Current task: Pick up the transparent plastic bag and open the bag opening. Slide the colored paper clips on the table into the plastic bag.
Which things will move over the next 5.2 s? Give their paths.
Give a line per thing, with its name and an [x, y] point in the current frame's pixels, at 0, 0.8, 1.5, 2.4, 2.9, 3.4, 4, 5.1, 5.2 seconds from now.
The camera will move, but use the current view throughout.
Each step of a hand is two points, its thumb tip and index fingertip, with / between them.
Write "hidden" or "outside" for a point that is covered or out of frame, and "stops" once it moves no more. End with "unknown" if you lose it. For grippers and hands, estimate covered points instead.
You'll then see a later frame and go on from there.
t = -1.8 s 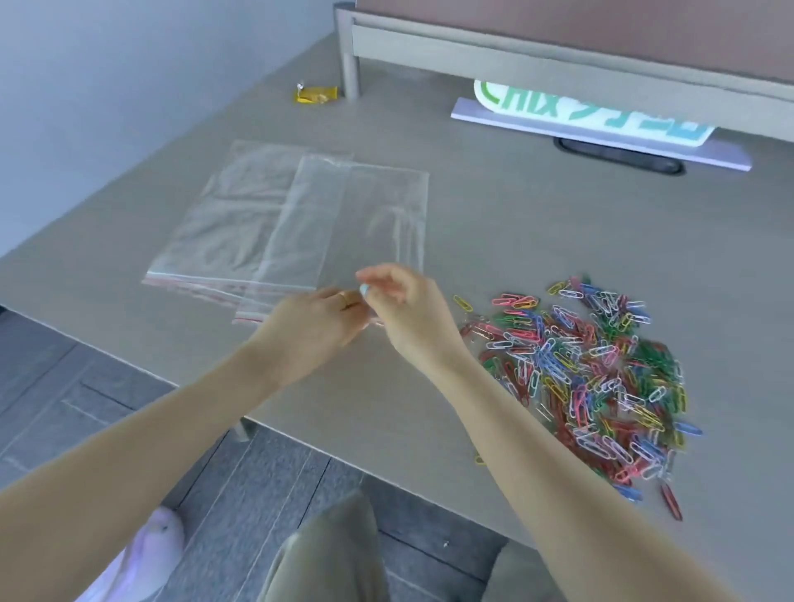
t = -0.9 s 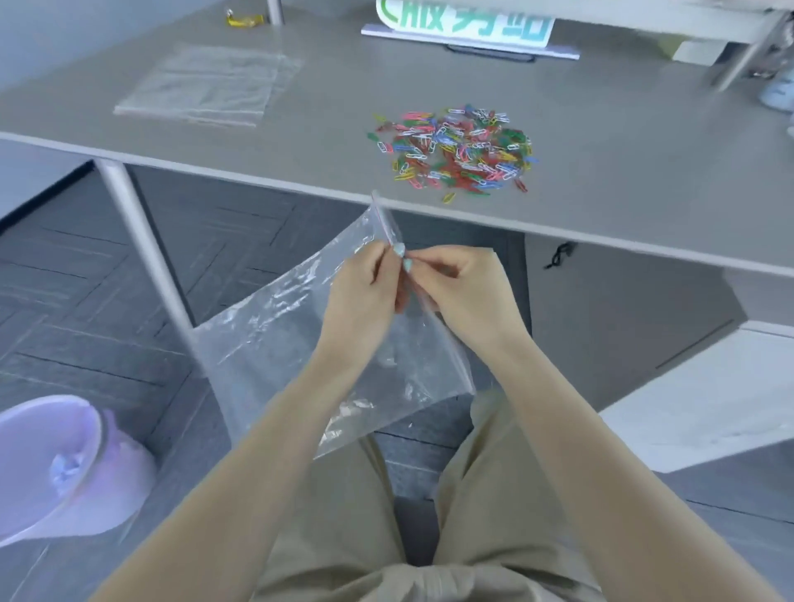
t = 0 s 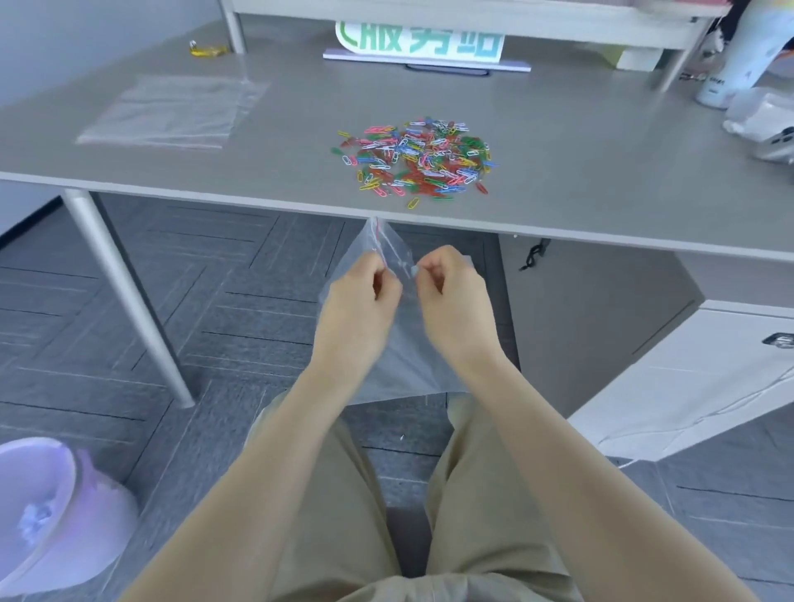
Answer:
transparent zip plastic bag: [404, 335] [379, 310] [390, 367] [410, 336] [397, 290] [415, 304] [435, 287] [431, 281] [430, 279]
left hand: [384, 272]/[379, 293] [342, 282]/[336, 303] [337, 310]/[337, 321] [370, 291]/[383, 263] [351, 255]/[356, 258] [405, 255]/[408, 264] [429, 243]/[437, 244] stops
right hand: [428, 270]/[419, 277] [418, 318]/[423, 315] [463, 302]/[443, 302] [450, 288]/[424, 291] [438, 264]/[419, 271] [457, 242]/[435, 237] [472, 185]/[481, 164] [463, 159]/[459, 143] [486, 151]/[485, 144]

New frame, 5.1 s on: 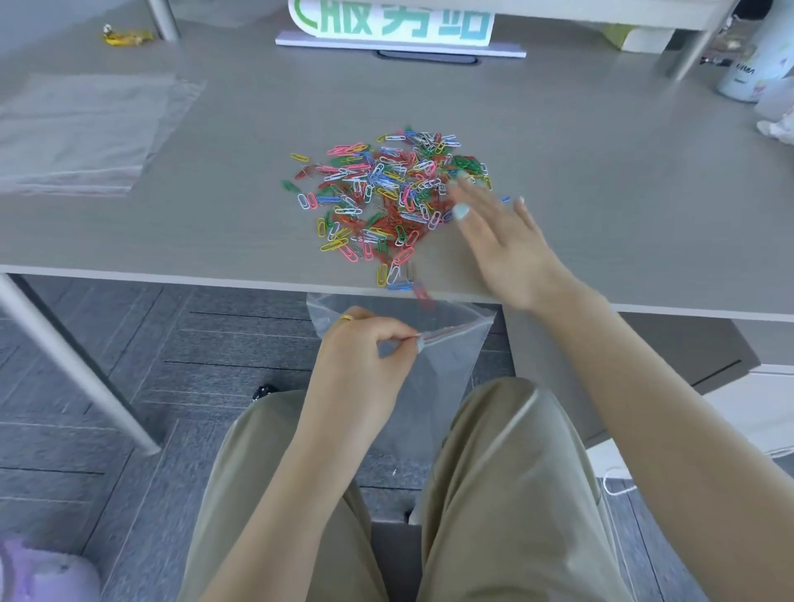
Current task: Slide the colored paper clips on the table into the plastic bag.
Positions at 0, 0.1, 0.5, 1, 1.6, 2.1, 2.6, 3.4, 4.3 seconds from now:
transparent zip plastic bag: [422, 385] [420, 381] [425, 379] [421, 380] [395, 379] [402, 383] [399, 376] [398, 361] [407, 374]
left hand: [415, 331]/[424, 330] [416, 331]/[425, 330] [420, 326]/[430, 323] [416, 321]/[424, 317] [385, 324]/[392, 328] [395, 319]/[402, 327] [389, 320]/[396, 326] [385, 321]/[393, 328] [397, 322]/[404, 326]
right hand: [459, 208]/[451, 180] [487, 188]/[483, 173] [435, 247]/[430, 213] [426, 274]/[419, 231] [414, 251]/[398, 218] [410, 291]/[384, 249] [371, 215]/[346, 203] [299, 194]/[286, 216] [424, 210]/[394, 217]

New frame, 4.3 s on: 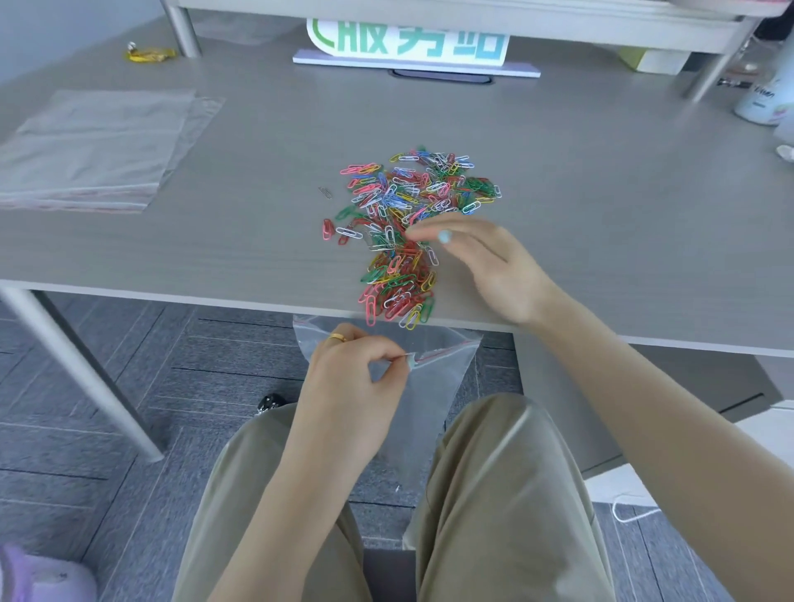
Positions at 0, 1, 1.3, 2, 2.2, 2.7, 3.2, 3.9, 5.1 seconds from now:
transparent zip plastic bag: [416, 403] [417, 409] [412, 404] [413, 411] [414, 409] [410, 407] [412, 417] [434, 385] [449, 417]
pile of colored paper clips: [407, 221] [409, 217] [409, 208] [405, 211] [407, 208] [407, 204] [410, 205] [398, 205] [393, 250]
left hand: [407, 349]/[414, 353] [412, 352]/[418, 356] [405, 348]/[412, 352] [410, 348]/[417, 349] [409, 352]/[419, 355] [409, 346]/[426, 352] [421, 346]/[427, 351] [425, 354]/[438, 362] [458, 362]/[466, 364]
right hand: [437, 235]/[406, 240] [403, 267]/[383, 241] [392, 289]/[360, 286] [430, 324]/[399, 274] [402, 301]/[381, 262] [376, 290]/[343, 307] [403, 251]/[344, 261] [423, 143]/[421, 168] [481, 239]/[456, 229]

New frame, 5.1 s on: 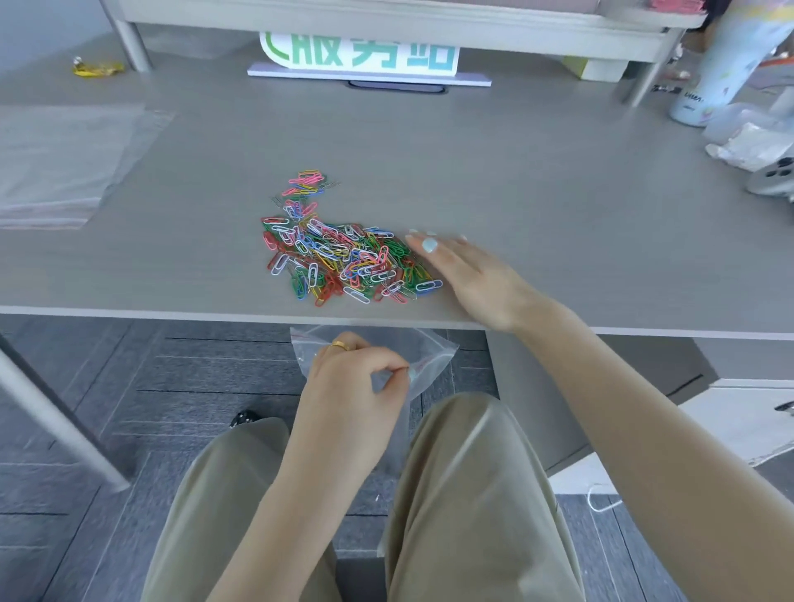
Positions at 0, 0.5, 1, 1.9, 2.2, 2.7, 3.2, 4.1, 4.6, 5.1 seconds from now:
transparent zip plastic bag: [399, 416] [402, 427] [393, 428] [386, 395] [374, 407] [372, 401] [366, 404] [368, 409] [361, 407] [348, 403]
pile of colored paper clips: [341, 254] [338, 256] [334, 253] [324, 252] [318, 249] [320, 254] [313, 257] [311, 254] [306, 249] [306, 244]
left hand: [406, 361]/[415, 363] [409, 359]/[420, 361] [392, 357]/[406, 370] [382, 352]/[394, 352] [372, 345]/[387, 346] [375, 348]/[387, 348] [364, 344]/[377, 344] [367, 343]/[380, 344] [357, 349]/[367, 348] [343, 344]/[355, 344]
right hand: [425, 240]/[404, 232] [415, 312]/[409, 269] [392, 359]/[366, 300] [395, 305]/[366, 271] [387, 330]/[353, 293] [397, 223]/[387, 208] [372, 294]/[350, 261] [397, 319]/[381, 284] [378, 333]/[343, 307] [344, 299]/[318, 278]

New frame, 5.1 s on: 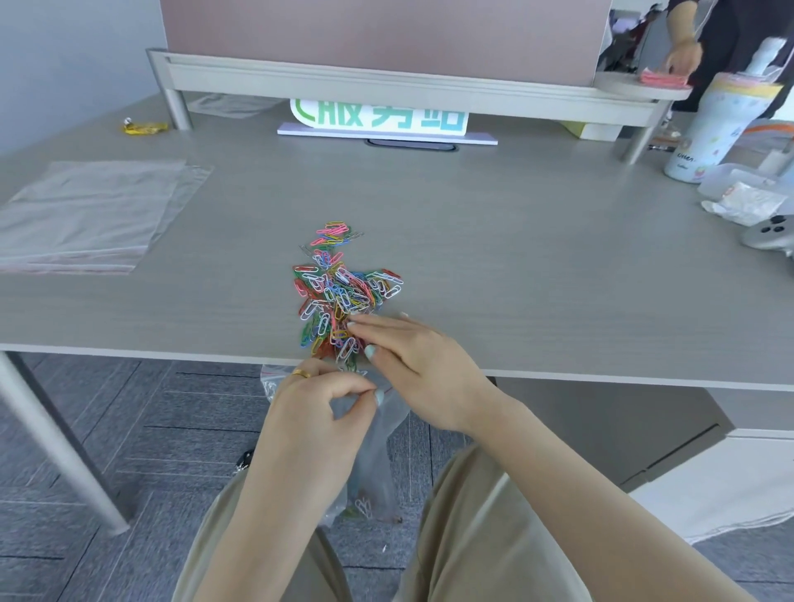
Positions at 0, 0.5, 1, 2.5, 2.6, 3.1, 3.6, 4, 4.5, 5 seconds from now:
transparent zip plastic bag: [376, 447] [363, 447] [366, 443] [378, 451] [382, 453] [381, 456] [368, 451] [362, 450] [360, 442] [349, 446]
pile of colored paper clips: [340, 294] [339, 292] [340, 282] [340, 302] [340, 302] [338, 294] [334, 300] [330, 292] [319, 300] [317, 298]
left hand: [371, 389]/[383, 389] [363, 388]/[378, 390] [365, 386]/[381, 391] [384, 386]/[393, 388] [385, 385]/[395, 387] [386, 384]/[399, 380] [372, 382]/[384, 383] [370, 379]/[382, 380] [368, 381]/[380, 383] [353, 379]/[365, 380]
right hand: [372, 346]/[347, 324] [358, 337]/[328, 328] [329, 334]/[306, 350] [406, 364]/[374, 322] [405, 373]/[370, 331] [396, 292]/[382, 278] [378, 363]/[359, 325] [380, 311]/[353, 296] [360, 335]/[340, 307] [371, 348]/[357, 312]

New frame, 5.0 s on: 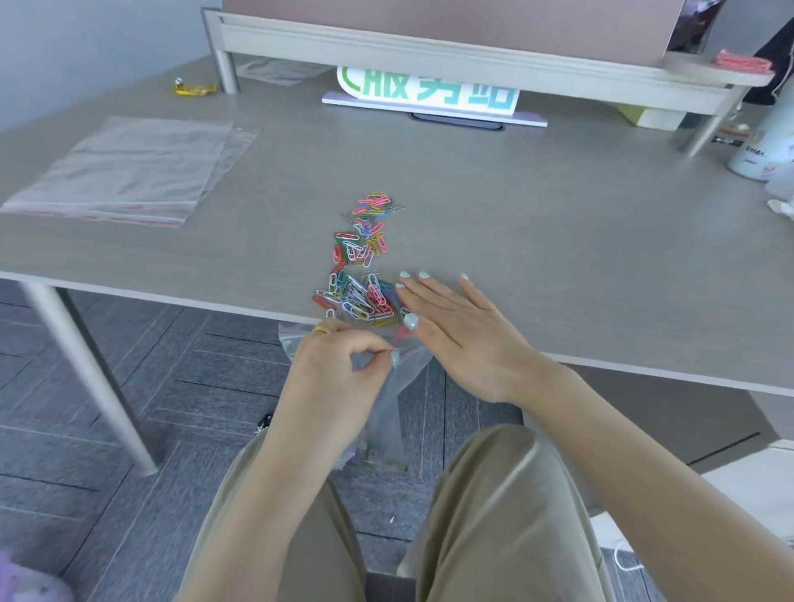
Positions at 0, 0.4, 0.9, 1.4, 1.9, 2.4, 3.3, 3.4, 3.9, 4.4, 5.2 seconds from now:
transparent zip plastic bag: [383, 410] [382, 424] [381, 407] [382, 406] [396, 405] [389, 415] [384, 412] [388, 407] [391, 388] [372, 379] [396, 405]
pile of colored paper clips: [360, 263] [359, 265] [355, 244] [364, 235] [367, 247] [364, 239] [367, 231] [367, 231] [363, 238] [349, 254] [387, 295]
left hand: [391, 345]/[403, 347] [388, 342]/[396, 352] [386, 348]/[396, 348] [392, 346]/[403, 352] [404, 350]/[416, 351] [401, 349]/[413, 349] [390, 347]/[403, 345] [393, 351]/[405, 352] [400, 364]/[411, 369] [376, 374]/[386, 353] [407, 363]/[417, 371]
right hand: [411, 318]/[397, 282] [383, 332]/[384, 289] [326, 266]/[303, 277] [368, 292]/[339, 311] [400, 291]/[373, 284] [427, 349]/[390, 299] [397, 300]/[345, 277] [400, 283]/[351, 267] [374, 183]/[369, 188] [320, 228]/[306, 265] [450, 262]/[423, 257]

